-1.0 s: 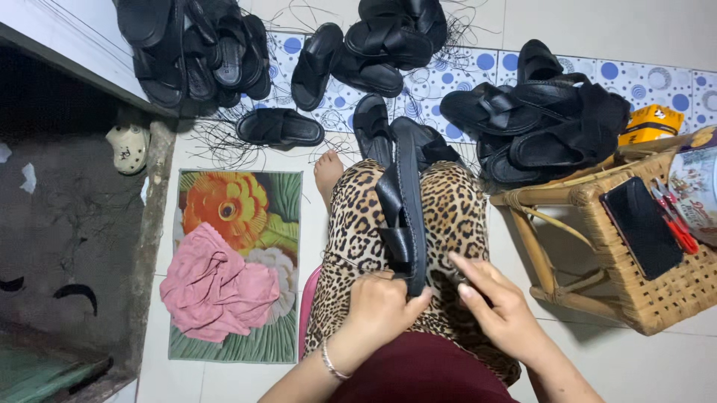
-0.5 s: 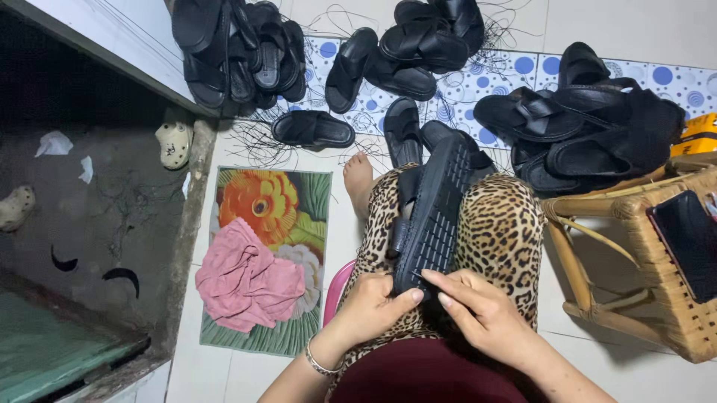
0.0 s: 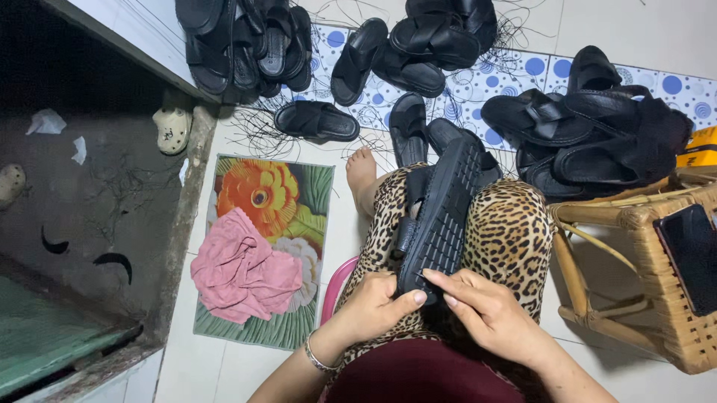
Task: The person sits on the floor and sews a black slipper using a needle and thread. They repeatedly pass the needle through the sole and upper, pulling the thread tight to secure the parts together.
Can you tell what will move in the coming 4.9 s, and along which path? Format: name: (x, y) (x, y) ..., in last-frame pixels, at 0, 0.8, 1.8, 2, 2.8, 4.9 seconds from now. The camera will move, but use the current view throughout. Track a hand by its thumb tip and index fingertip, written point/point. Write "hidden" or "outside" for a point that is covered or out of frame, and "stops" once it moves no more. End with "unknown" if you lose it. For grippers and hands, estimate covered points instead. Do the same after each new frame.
wooden-handled sewing awl: (439, 288) (439, 288) (463, 291) (463, 290) (455, 294) hidden
left hand: (422, 294)/(398, 306) (429, 301)/(400, 305) (386, 269)/(386, 258) (414, 286)/(414, 300) (414, 302)/(427, 277) (451, 299)/(433, 240)
right hand: (449, 300)/(427, 273) (445, 300)/(427, 275) (454, 296)/(458, 258) (456, 298)/(456, 260) (446, 300)/(438, 265) (573, 323)/(564, 350)

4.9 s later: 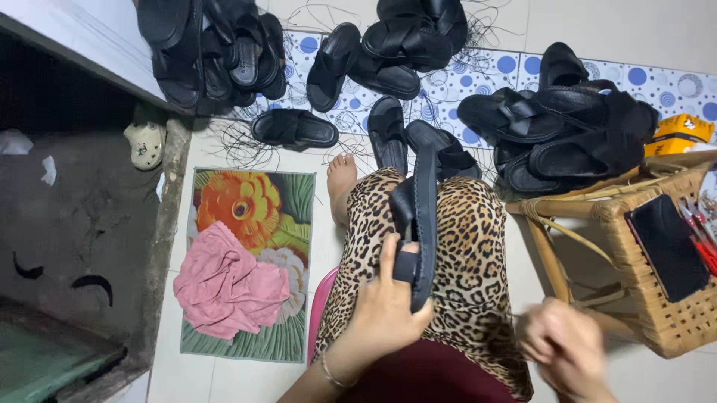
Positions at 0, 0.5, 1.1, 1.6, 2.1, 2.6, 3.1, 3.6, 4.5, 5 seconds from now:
black cross-strap slipper: (419, 227) (429, 220) (424, 222) (425, 221) (445, 216) (472, 240) (471, 244) (470, 244) (466, 243) (476, 220)
wooden-handled sewing awl: hidden (526, 323) (498, 318) (525, 344) (546, 303) (562, 273) (558, 274) (557, 274) (549, 273) (513, 288)
left hand: (432, 303)/(410, 245) (447, 295)/(428, 239) (436, 295)/(424, 238) (440, 298)/(430, 243) (451, 293)/(453, 244) (416, 247)/(398, 204) (402, 248)/(388, 215) (394, 241)/(387, 215) (382, 243)/(391, 211) (432, 286)/(429, 235)
right hand: (548, 320)/(542, 347) (522, 287)/(521, 260) (496, 288)/(497, 331) (516, 314)/(519, 355) (468, 307)/(494, 258) (559, 228)/(560, 217) (578, 231)/(560, 222) (577, 231)/(560, 222) (561, 232)/(553, 224) (514, 239)/(514, 210)

